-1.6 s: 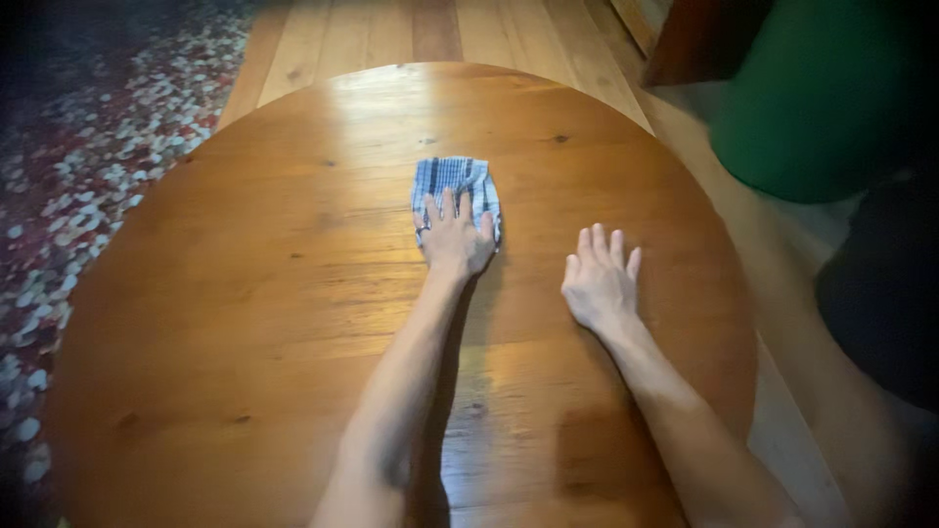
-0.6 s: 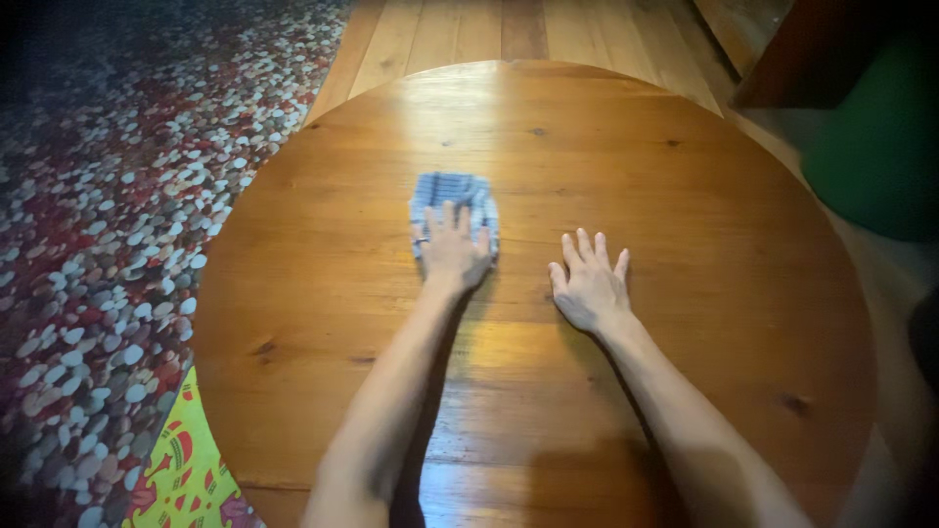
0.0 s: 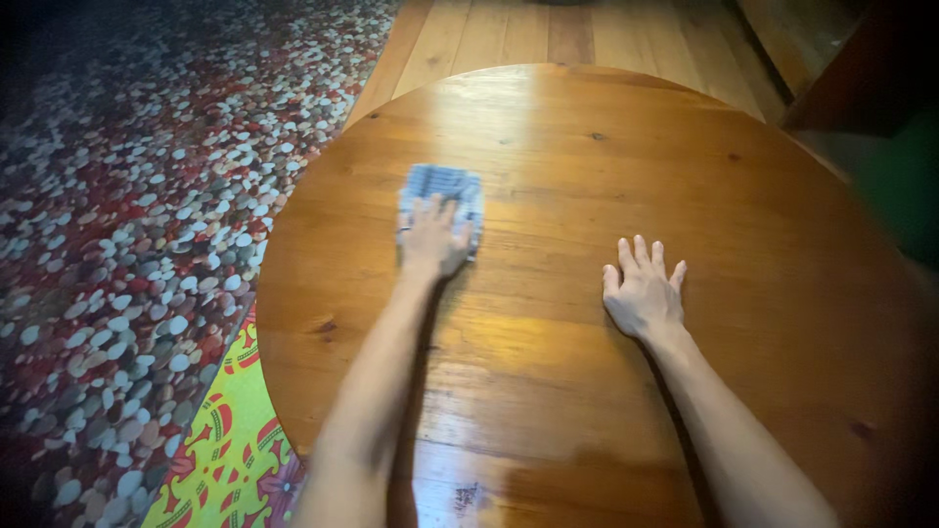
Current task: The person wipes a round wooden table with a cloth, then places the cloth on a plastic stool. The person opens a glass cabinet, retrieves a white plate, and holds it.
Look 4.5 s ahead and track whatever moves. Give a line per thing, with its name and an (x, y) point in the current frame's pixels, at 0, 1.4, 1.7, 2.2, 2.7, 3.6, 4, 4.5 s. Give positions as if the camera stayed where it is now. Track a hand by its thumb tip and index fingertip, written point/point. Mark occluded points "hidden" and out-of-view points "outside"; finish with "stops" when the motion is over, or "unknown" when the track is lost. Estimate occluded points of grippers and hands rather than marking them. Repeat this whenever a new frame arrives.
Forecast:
blue and white checked cloth: (440, 210) (398, 207) (446, 220) (319, 209) (446, 241) (530, 258) (381, 233) (473, 246)
left hand: (468, 225)/(451, 197) (426, 222)/(411, 197) (460, 246)/(455, 217) (353, 221)/(328, 199) (464, 265)/(457, 237) (544, 293)/(539, 260) (412, 248)/(392, 222) (507, 262)/(482, 232)
right hand: (607, 268)/(628, 238) (493, 258)/(524, 235) (494, 267)/(526, 247) (502, 271)/(533, 250) (506, 289)/(544, 257) (573, 301)/(600, 271) (571, 305)/(599, 273) (618, 319)/(651, 286)

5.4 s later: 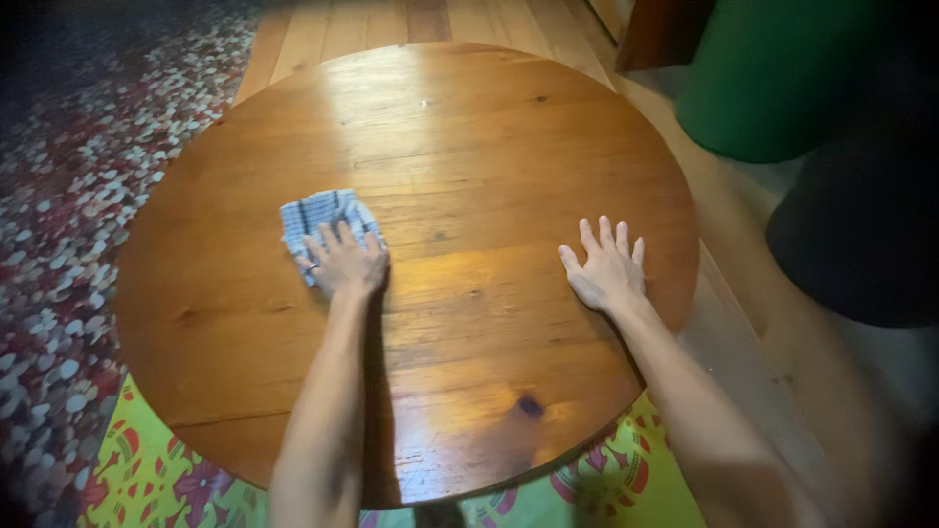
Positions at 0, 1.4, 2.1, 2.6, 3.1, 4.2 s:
blue and white checked cloth: (332, 235) (591, 208) (606, 207) (636, 224) (576, 224) (631, 240)
left hand: (370, 236)/(339, 222) (609, 240)/(599, 207) (634, 234)/(617, 203) (508, 231)/(493, 207) (437, 243)/(412, 215) (482, 255)/(470, 226)
right hand: (563, 250)/(589, 218) (653, 244)/(672, 221) (682, 245)/(702, 227) (597, 234)/(628, 204) (566, 243)/(573, 219) (607, 245)/(633, 224)

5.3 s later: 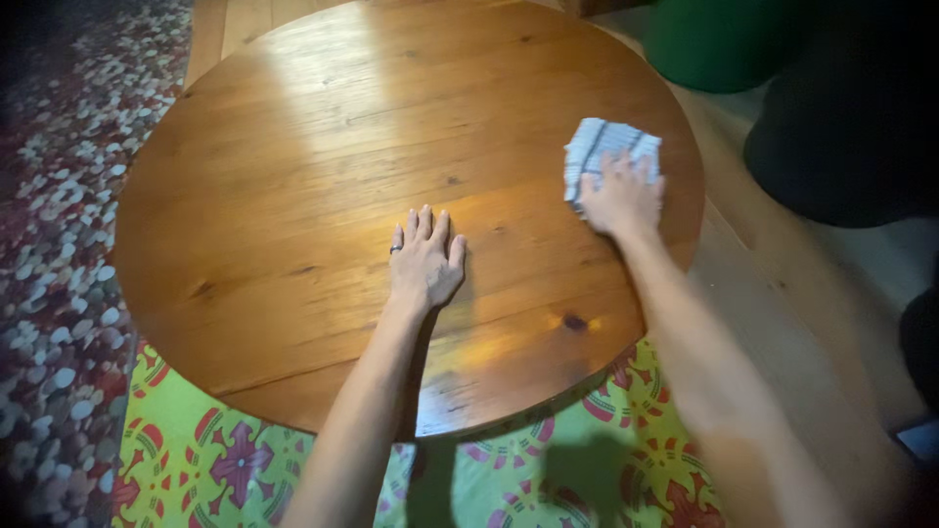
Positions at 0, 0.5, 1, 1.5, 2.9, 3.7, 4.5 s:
blue and white checked cloth: (610, 166) (494, 203) (522, 182) (396, 203) (370, 186) (379, 227) (380, 240)
left hand: (460, 239)/(440, 210) (396, 242)/(373, 218) (313, 250)/(282, 224) (254, 263)/(227, 237) (223, 268)/(212, 240) (272, 278)/(265, 252) (276, 280)/(270, 258)
right hand: (586, 175)/(611, 148) (483, 226)/(493, 192) (500, 198)/(524, 171) (379, 221)/(398, 187) (345, 207)/(372, 176) (353, 247)/(384, 214) (358, 261)/(384, 225)

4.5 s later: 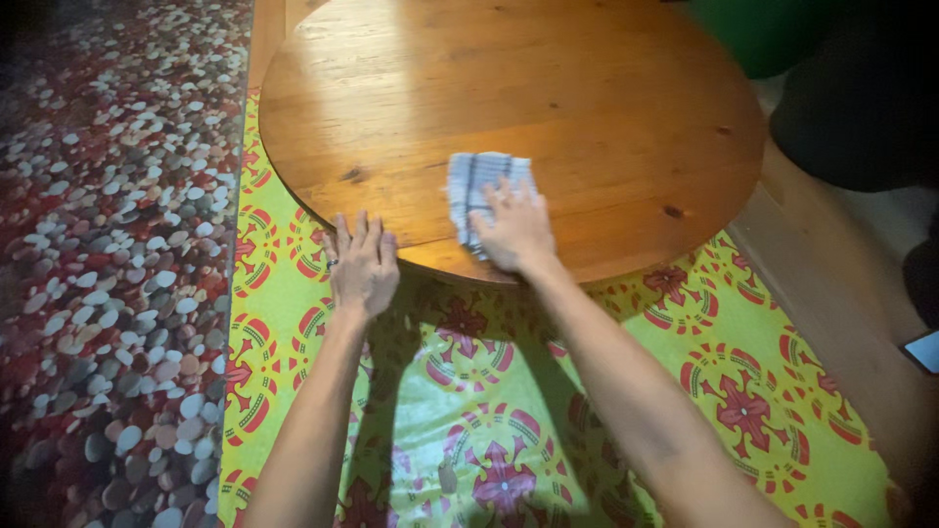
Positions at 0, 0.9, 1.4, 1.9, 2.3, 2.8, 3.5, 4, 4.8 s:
blue and white checked cloth: (489, 197) (576, 210) (566, 233) (632, 216) (550, 238) (624, 217) (688, 189) (704, 146) (731, 191)
left hand: (390, 236)/(373, 216) (510, 239)/(487, 216) (534, 227)/(511, 212) (533, 248)/(518, 218) (515, 249)/(496, 219) (564, 255)/(548, 223) (664, 232)/(640, 201) (661, 226)/(638, 198) (702, 186)/(696, 214)
right hand: (471, 216)/(488, 183) (559, 229)/(573, 197) (560, 260)/(568, 222) (613, 234)/(631, 202) (543, 265)/(550, 224) (611, 238)/(624, 201) (670, 206)/(687, 172) (684, 156)/(706, 133) (753, 204)/(759, 174)

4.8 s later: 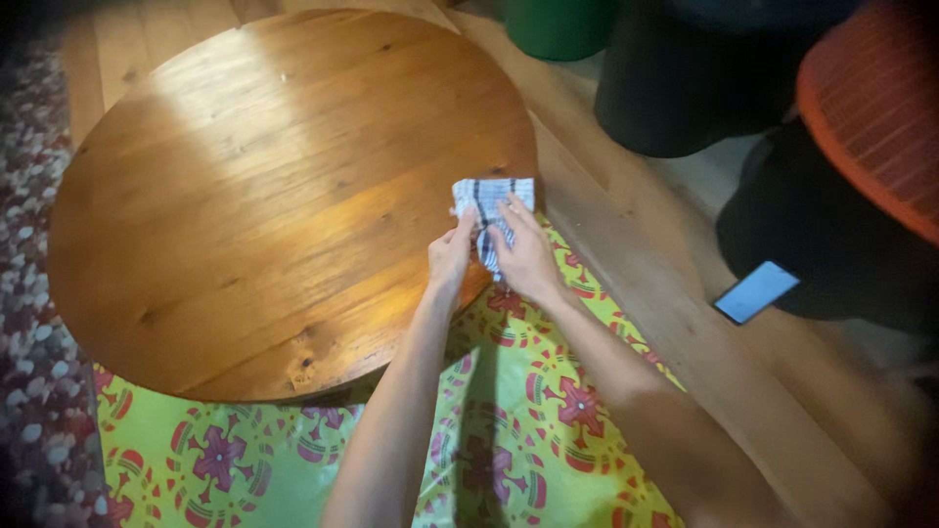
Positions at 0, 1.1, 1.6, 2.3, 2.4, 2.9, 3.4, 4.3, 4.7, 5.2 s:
blue and white checked cloth: (494, 216) (874, 280) outside outside outside outside stops
left hand: (471, 215)/(481, 234) (845, 276)/(854, 235) outside outside outside outside outside outside outside outside
right hand: (492, 231)/(500, 203) outside/(917, 278) outside outside outside outside outside outside outside outside

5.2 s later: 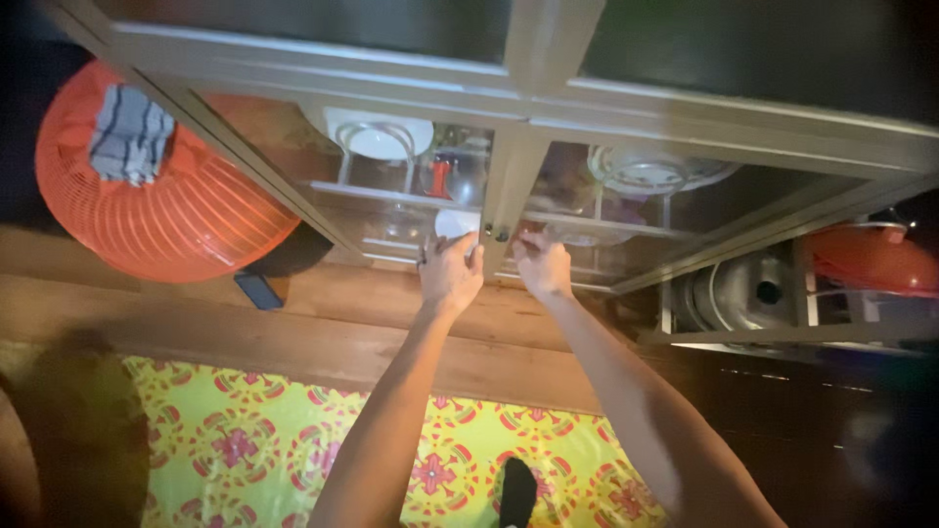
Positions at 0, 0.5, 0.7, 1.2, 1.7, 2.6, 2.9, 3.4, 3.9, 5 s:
metal-framed glass cabinet door: (656, 210) (656, 210) (646, 213) (647, 214) (657, 218) (662, 214) (664, 215) (662, 206) (663, 209) (731, 270)
left hand: (479, 247)/(474, 233) (494, 262)/(497, 230) (488, 273)/(495, 233) (479, 273)/(491, 232) (501, 253)/(502, 232) (508, 234)/(503, 232) (511, 234)/(505, 231) (508, 231)/(502, 233) (510, 231)/(505, 234) (508, 338)/(519, 327)
right hand: (517, 243)/(523, 235) (515, 238)/(519, 242) (513, 241)/(512, 246) (511, 239)/(512, 249) (518, 237)/(519, 241) (520, 247)/(524, 251) (520, 246)/(525, 251) (522, 244)/(526, 251) (519, 244)/(530, 246) (544, 335)/(576, 324)

